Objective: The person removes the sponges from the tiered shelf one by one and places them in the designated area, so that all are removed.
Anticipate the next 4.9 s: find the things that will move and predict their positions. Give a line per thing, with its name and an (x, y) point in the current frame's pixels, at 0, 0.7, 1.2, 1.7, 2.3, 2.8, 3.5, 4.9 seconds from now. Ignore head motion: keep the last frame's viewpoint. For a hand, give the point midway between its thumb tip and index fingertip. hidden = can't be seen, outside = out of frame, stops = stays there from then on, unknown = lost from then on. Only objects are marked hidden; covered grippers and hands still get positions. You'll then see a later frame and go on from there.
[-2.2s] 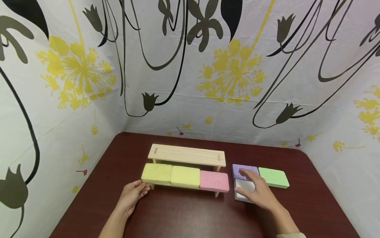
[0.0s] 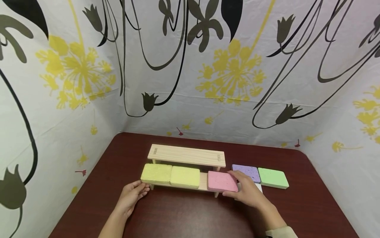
pink sponge: (223, 182) (237, 183) (247, 185) (258, 188) (272, 192) (281, 195) stops
right hand: (228, 183) (243, 184) (252, 187) (264, 189) (278, 193) (287, 197) (289, 199) (274, 184)

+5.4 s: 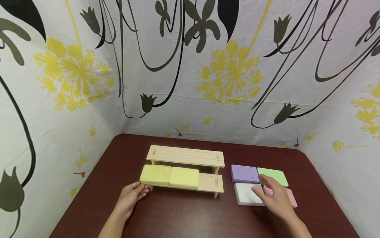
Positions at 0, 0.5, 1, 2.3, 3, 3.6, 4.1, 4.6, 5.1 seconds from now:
right hand: (258, 182) (248, 181) (239, 181) (222, 182) (211, 183) (206, 183) (203, 181) (201, 179) (197, 179)

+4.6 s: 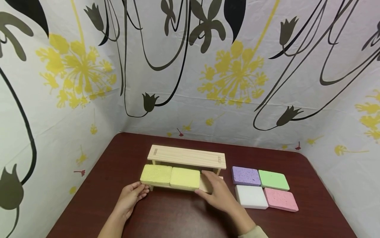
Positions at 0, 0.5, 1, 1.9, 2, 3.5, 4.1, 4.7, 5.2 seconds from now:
light yellow sponge: (185, 178) (185, 178) (185, 179) (203, 184) (205, 185) (229, 196) (237, 201) (247, 210) (253, 216)
right hand: (202, 181) (199, 180) (199, 181) (215, 187) (217, 188) (242, 199) (251, 204) (260, 211) (266, 217)

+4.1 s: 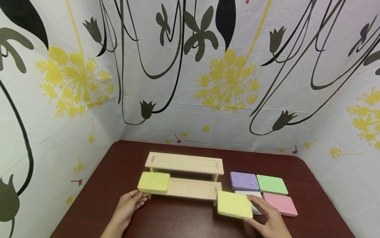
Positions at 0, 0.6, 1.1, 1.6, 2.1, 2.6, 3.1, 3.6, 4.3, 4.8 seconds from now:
light yellow sponge: (235, 205) (245, 214) (251, 220) (258, 226) (252, 224) stops
right hand: (249, 208) (259, 216) (265, 221) (273, 226) (265, 227) (270, 229) (257, 214) (237, 199) (220, 197) (210, 196)

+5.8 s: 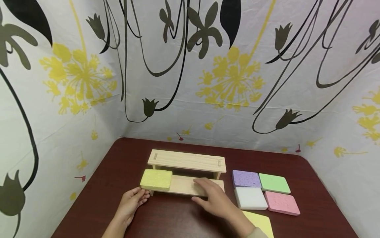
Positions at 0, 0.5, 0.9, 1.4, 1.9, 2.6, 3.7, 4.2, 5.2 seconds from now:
darker yellow sponge: (156, 179) (156, 179) (156, 179) (156, 179) (156, 179) (158, 179) (174, 186) (182, 190) (206, 193)
right hand: (196, 189) (191, 186) (185, 184) (177, 181) (172, 179) (170, 180) (186, 188) (194, 191) (218, 195)

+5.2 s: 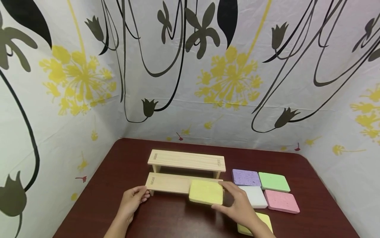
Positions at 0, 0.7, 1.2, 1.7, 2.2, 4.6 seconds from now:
darker yellow sponge: (206, 192) (226, 201) (241, 204) (251, 208) (260, 211) (290, 227)
right hand: (217, 194) (237, 203) (253, 208) (262, 211) (271, 213) (304, 220)

